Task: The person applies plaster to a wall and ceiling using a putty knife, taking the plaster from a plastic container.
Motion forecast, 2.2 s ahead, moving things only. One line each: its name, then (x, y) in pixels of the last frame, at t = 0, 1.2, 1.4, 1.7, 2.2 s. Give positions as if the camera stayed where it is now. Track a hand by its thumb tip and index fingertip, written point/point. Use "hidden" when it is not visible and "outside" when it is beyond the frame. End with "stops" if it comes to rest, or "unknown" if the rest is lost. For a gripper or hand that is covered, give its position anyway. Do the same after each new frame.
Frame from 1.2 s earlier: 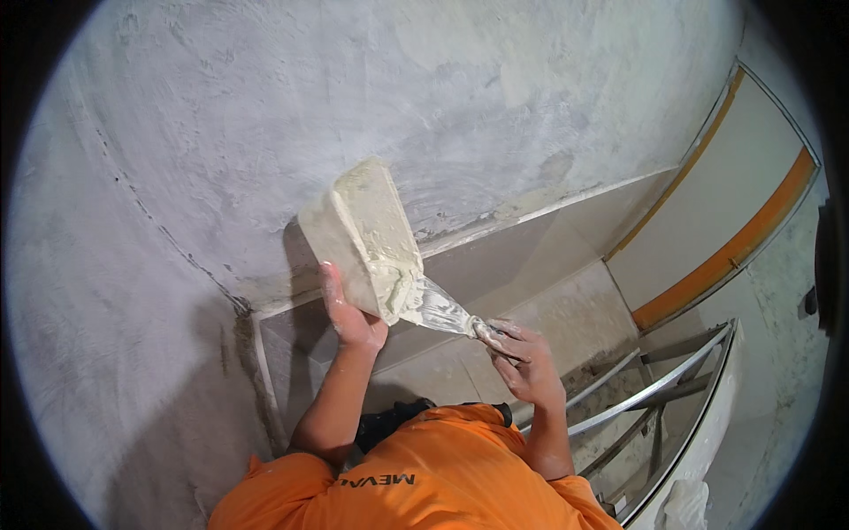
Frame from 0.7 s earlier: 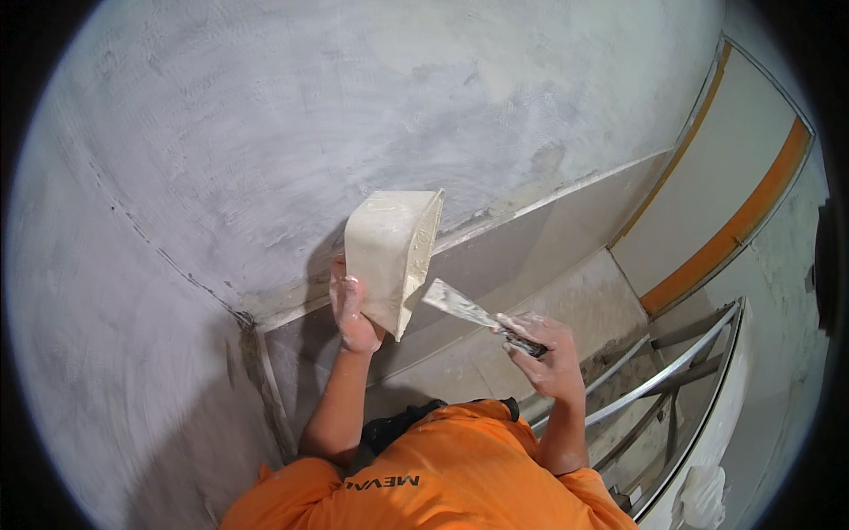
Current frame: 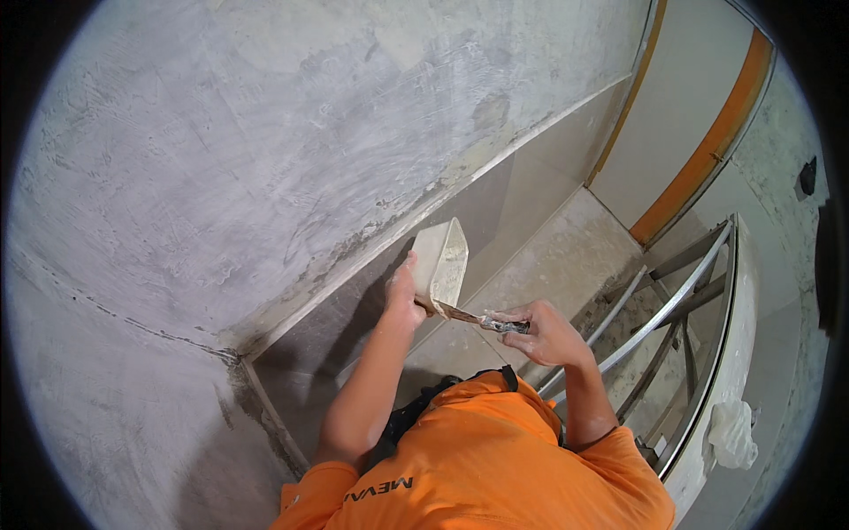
white plastic plaster container: (440, 265) (394, 263) (354, 258) (322, 248) (321, 251)
plaster-covered putty knife: (475, 319) (488, 176) (463, 138) (417, 105) (432, 210)
left hand: (415, 251)/(421, 262) (348, 269)/(374, 247) (315, 277)/(337, 245) (290, 287)/(314, 254) (308, 285)/(317, 252)
right hand: (507, 338)/(493, 318) (476, 215)/(477, 214) (458, 176)/(472, 168) (411, 161)/(436, 137) (426, 247)/(444, 229)

